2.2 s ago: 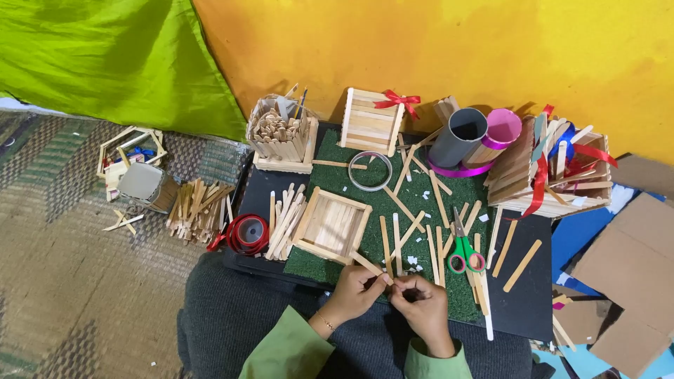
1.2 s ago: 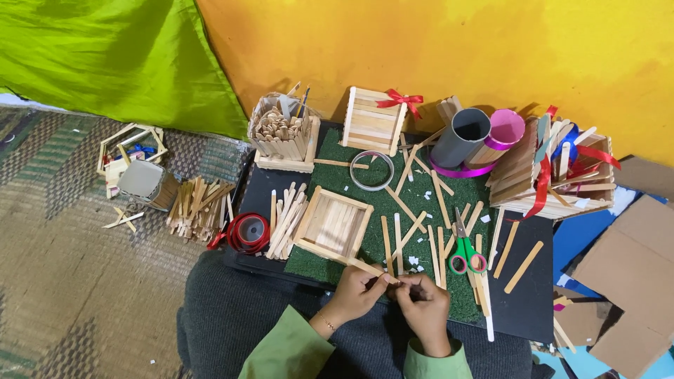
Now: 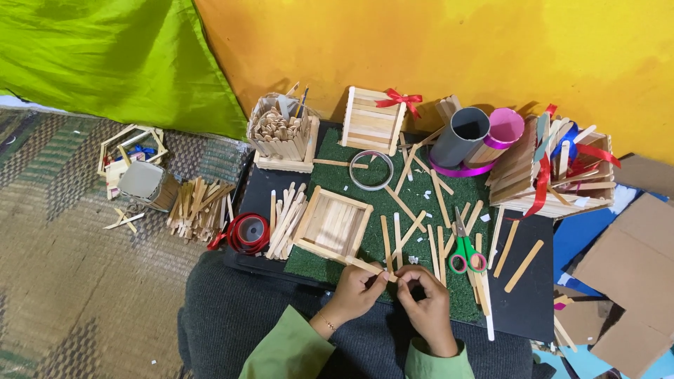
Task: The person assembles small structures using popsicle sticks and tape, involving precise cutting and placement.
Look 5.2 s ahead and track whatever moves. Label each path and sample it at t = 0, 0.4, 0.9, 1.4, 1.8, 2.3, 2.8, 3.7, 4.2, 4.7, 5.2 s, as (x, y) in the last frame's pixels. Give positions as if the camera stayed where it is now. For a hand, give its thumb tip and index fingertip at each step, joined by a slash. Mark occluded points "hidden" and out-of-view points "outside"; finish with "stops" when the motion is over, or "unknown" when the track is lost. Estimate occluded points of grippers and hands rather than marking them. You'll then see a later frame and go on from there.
square popsicle stick tray: (333, 226) (333, 226) (333, 226) (333, 226) (333, 226) (333, 227) (335, 229) (334, 226) (334, 222) (334, 219) (330, 211)
taped popsicle stick: (372, 270) (374, 270) (367, 270) (361, 261) (338, 187) (336, 188) (339, 189) stops
taped popsicle stick: (397, 243) (397, 243) (397, 243) (397, 243) (397, 243) (397, 243) (397, 243) (397, 243) (397, 243) (397, 243) (416, 245)
left hand: (387, 276)/(384, 285) (388, 274)/(386, 284) (381, 274)/(381, 288) (366, 271)/(368, 279) (303, 195)/(303, 189) (312, 189)/(316, 180) (314, 194)/(317, 184) (313, 196)/(318, 187) (318, 194)/(312, 189) (314, 194)/(310, 192) (314, 198)/(313, 193)
right hand: (398, 286)/(401, 284) (414, 272)/(418, 267) (417, 269)/(420, 257) (400, 283)/(396, 276) (371, 211)/(373, 205) (364, 212)/(364, 205) (367, 213)/(368, 204) (369, 213)/(368, 205) (393, 266)/(386, 254) (403, 264)/(411, 256) (410, 259)/(407, 249)

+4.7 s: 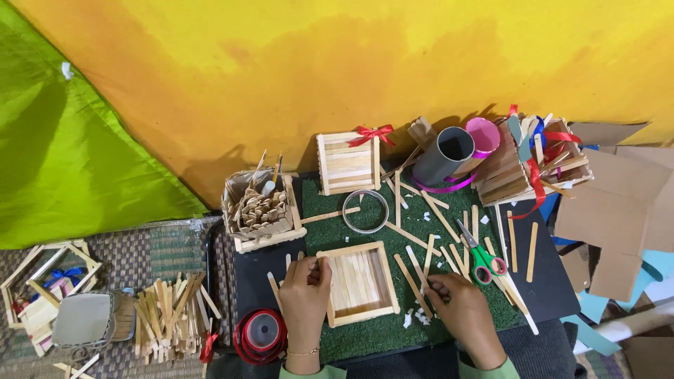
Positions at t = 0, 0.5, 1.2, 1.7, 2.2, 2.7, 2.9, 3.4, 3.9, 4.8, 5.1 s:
taped popsicle stick: (417, 268) (436, 272) (362, 288) (377, 296) (380, 299) (385, 303) (385, 303) (362, 295) (369, 289) (389, 320) (388, 327)
left hand: (322, 263)/(317, 262) (330, 271)/(327, 267) (363, 286)/(365, 278) (382, 296)/(383, 292) (385, 301)/(383, 297) (388, 306)/(389, 301) (389, 309)/(390, 303) (364, 295)/(363, 285) (372, 295)/(381, 291) (382, 328)/(380, 334) (378, 333)/(379, 340)
right hand: (429, 294)/(432, 282) (438, 290)/(429, 279) (397, 322)/(391, 305) (399, 323)/(397, 317) (401, 323)/(400, 319) (404, 325)/(407, 327) (404, 324)/(408, 325) (423, 309)/(416, 300) (432, 296)/(436, 282) (402, 324)/(401, 314) (399, 332)/(401, 324)

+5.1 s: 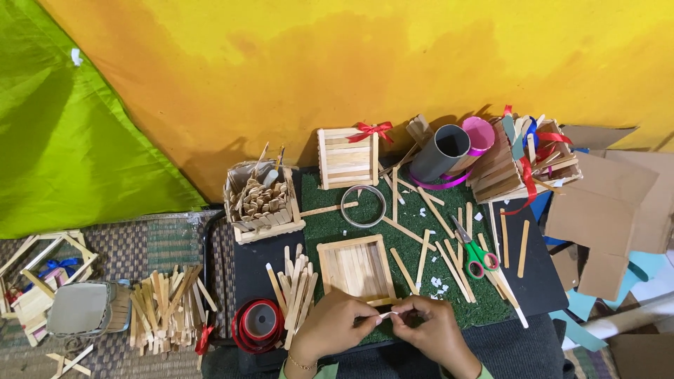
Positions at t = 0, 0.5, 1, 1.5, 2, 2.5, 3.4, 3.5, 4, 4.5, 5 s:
right hand: (392, 321)/(395, 313) (393, 325)/(395, 319) (395, 329)/(398, 325) (396, 328)/(399, 323) (395, 330)/(396, 322) (394, 315)/(394, 304) (398, 308)/(401, 303) (400, 305)/(403, 300) (394, 312)/(396, 304) stops

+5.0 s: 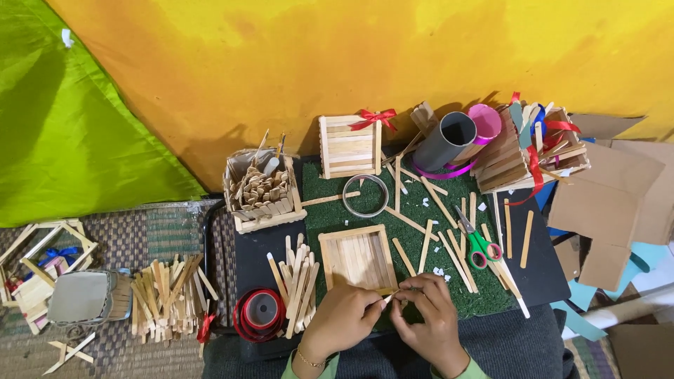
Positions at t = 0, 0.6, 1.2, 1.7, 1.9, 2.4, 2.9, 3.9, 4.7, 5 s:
taped popsicle stick: (384, 301) (386, 301) (384, 301) (384, 303) (383, 302) (384, 305) (384, 304) (388, 303) (369, 291) (376, 297)
left hand: (378, 306)/(373, 315) (378, 308)/(376, 315) (378, 306)/(370, 317) (377, 308)/(369, 320) (376, 307)/(370, 318) (376, 311)/(367, 323) (376, 309)/(367, 321) (376, 308)/(380, 314) (374, 295)/(373, 289) (374, 306)/(375, 294)
right hand: (395, 305)/(398, 296) (399, 299)/(404, 294) (395, 305)/(399, 295) (396, 303)/(400, 298) (397, 303)/(397, 294) (396, 308)/(395, 302) (394, 311)/(399, 308) (403, 301)/(408, 298) (416, 295)/(419, 289) (396, 300)/(393, 291)

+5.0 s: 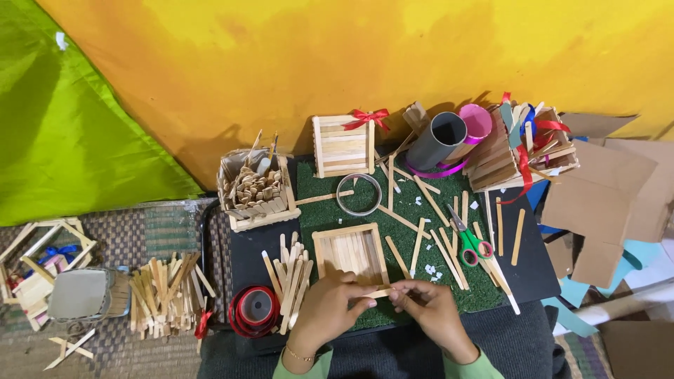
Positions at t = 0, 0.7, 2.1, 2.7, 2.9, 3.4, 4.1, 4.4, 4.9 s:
taped popsicle stick: (373, 295) (349, 283) (360, 285) stops
taped popsicle stick: (399, 259) (399, 259) (399, 259) (399, 259) (399, 258) (409, 249) (409, 239) (407, 248) (396, 253)
pale popsicle stick: (417, 246) (417, 246) (417, 246) (417, 246) (417, 246) (417, 246) (423, 228) stops
wooden popsicle stick: (447, 258) (447, 258) (447, 258) (447, 258) (447, 258) (447, 258) (447, 258) (447, 258) (444, 244)
left hand: (370, 304)/(372, 292) (318, 294)/(312, 287) (320, 294)/(315, 290) (322, 297)/(318, 290) (321, 300)/(318, 292) (326, 299)/(322, 291) (335, 304)/(333, 294) stops
right hand: (393, 298)/(390, 289) (382, 285)/(382, 280) (438, 265)/(437, 257) (407, 281)/(412, 268) (408, 283)/(409, 266) (420, 280)/(415, 264) (409, 265)/(412, 251) (411, 269)/(409, 258) (445, 272)/(446, 259)

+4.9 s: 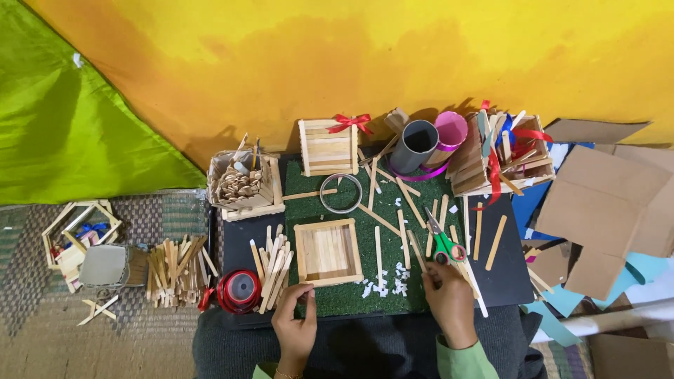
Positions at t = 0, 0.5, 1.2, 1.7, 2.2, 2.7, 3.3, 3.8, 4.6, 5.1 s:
wooden popsicle stick: (416, 252) (404, 257) (363, 279) (354, 253) (356, 249) (356, 247) (355, 246) (355, 248) (390, 266) (391, 255)
wooden popsicle stick: (420, 254) (405, 265) (370, 290) (393, 267) (393, 263) (393, 264) (391, 263) (392, 265) (406, 255) (406, 253)
left hand: (313, 295)/(311, 287) (317, 296)/(314, 287) (368, 293)/(365, 282) (355, 261)/(350, 250) (354, 255)/(354, 258) (355, 253)/(354, 256) (354, 253)/(353, 256) (354, 254)/(354, 257) (389, 270)/(388, 271) (393, 271)/(391, 273)
right hand: (427, 278)/(430, 265) (406, 279)/(407, 262) (375, 299)/(371, 291) (396, 281)/(395, 274) (396, 279)/(395, 273) (394, 280)/(394, 273) (395, 278)/(394, 272) (395, 280)/(394, 273) (403, 278)/(408, 268) (409, 276)/(412, 267)

